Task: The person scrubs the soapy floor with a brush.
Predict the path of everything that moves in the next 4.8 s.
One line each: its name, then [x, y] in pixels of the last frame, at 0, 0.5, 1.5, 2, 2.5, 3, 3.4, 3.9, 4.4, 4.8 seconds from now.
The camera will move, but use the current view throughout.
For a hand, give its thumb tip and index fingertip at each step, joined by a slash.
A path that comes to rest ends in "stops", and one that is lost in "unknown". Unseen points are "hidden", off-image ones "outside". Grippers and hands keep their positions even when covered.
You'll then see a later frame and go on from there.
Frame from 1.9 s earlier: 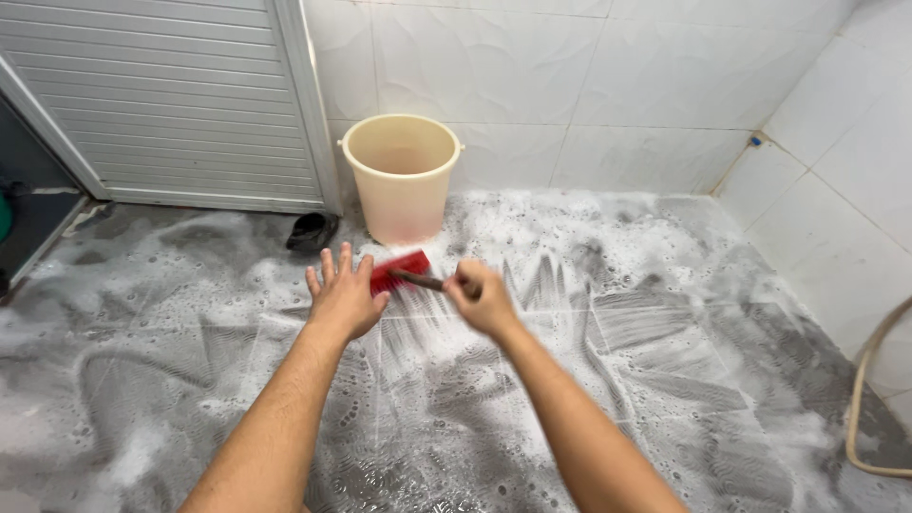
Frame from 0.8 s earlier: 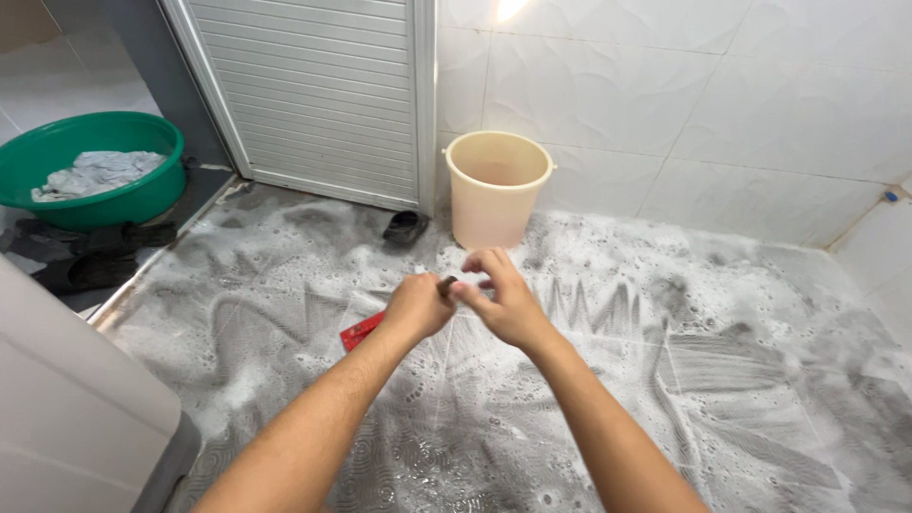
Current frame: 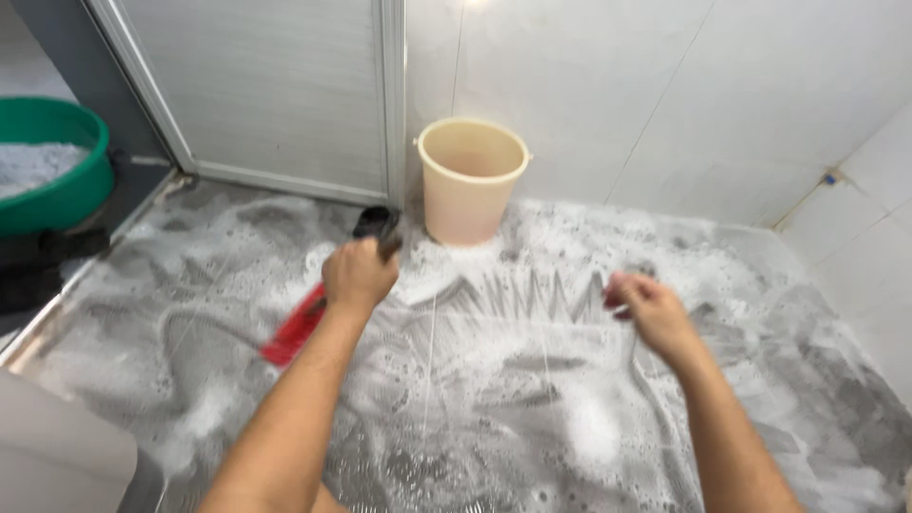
red scrub brush with wooden handle: [301, 322] [393, 248] [347, 317] [335, 304] [305, 290] [429, 332] [581, 317] [582, 343] [600, 343] [631, 296]
left hand: [390, 251]/[377, 259] [403, 261]/[391, 272] [446, 279]/[436, 283] [440, 272]/[435, 278] [421, 284]/[408, 276] [547, 308]/[534, 311] [602, 331]/[583, 299] [540, 292]/[518, 279] [504, 309]/[488, 272] [508, 312]/[498, 273]
right hand: [617, 278]/[603, 298] [617, 289]/[622, 297] [685, 312]/[717, 283] [686, 309]/[706, 293] [686, 311]/[700, 297] [618, 284]/[613, 260] [604, 278]/[601, 279] [685, 274]/[679, 291] [680, 283]/[680, 312] [675, 305]/[681, 325]

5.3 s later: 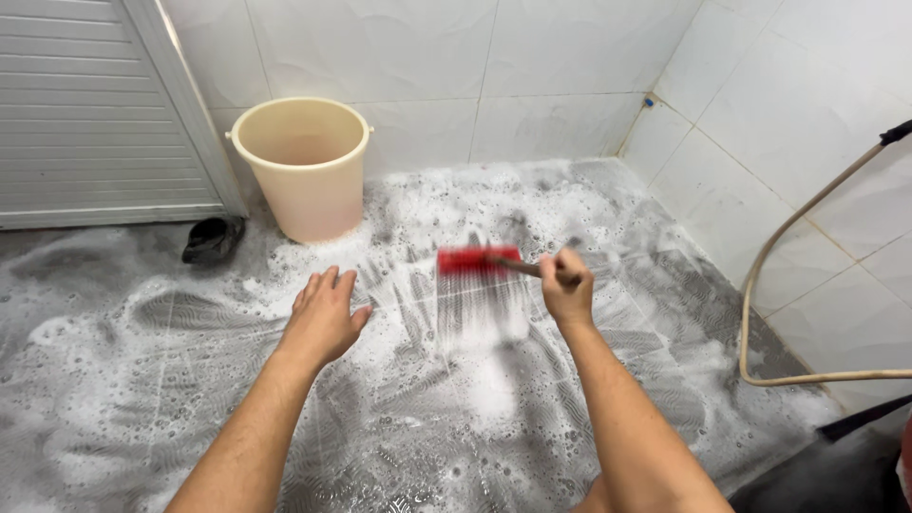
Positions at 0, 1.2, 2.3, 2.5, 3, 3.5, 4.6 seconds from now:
red scrub brush with wooden handle: [484, 259] [535, 265] [471, 285] [458, 279] [447, 290] [427, 316] [392, 357]
left hand: [367, 309]/[349, 271] [373, 306]/[355, 266] [357, 305]/[337, 266] [353, 308]/[334, 269] [349, 309]/[328, 269] [356, 303]/[337, 266] [306, 305]/[279, 271]
right hand: [545, 252]/[548, 271] [588, 252]/[593, 271] [519, 230]/[524, 254] [528, 232]/[527, 255] [522, 226]/[523, 250] [499, 236]/[501, 258] [419, 262]/[434, 289]

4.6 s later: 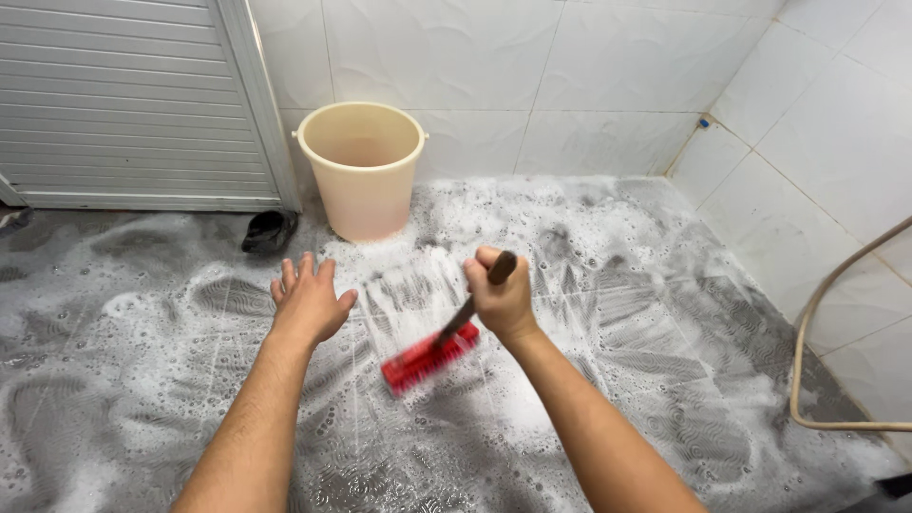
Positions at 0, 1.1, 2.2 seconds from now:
red scrub brush with wooden handle: [436, 349] [307, 296] [352, 299]
left hand: [354, 294]/[330, 260] [287, 314]/[262, 284] [284, 302]/[235, 253]
right hand: [467, 261]/[479, 287] [369, 294]/[375, 309] [412, 311]/[420, 327]

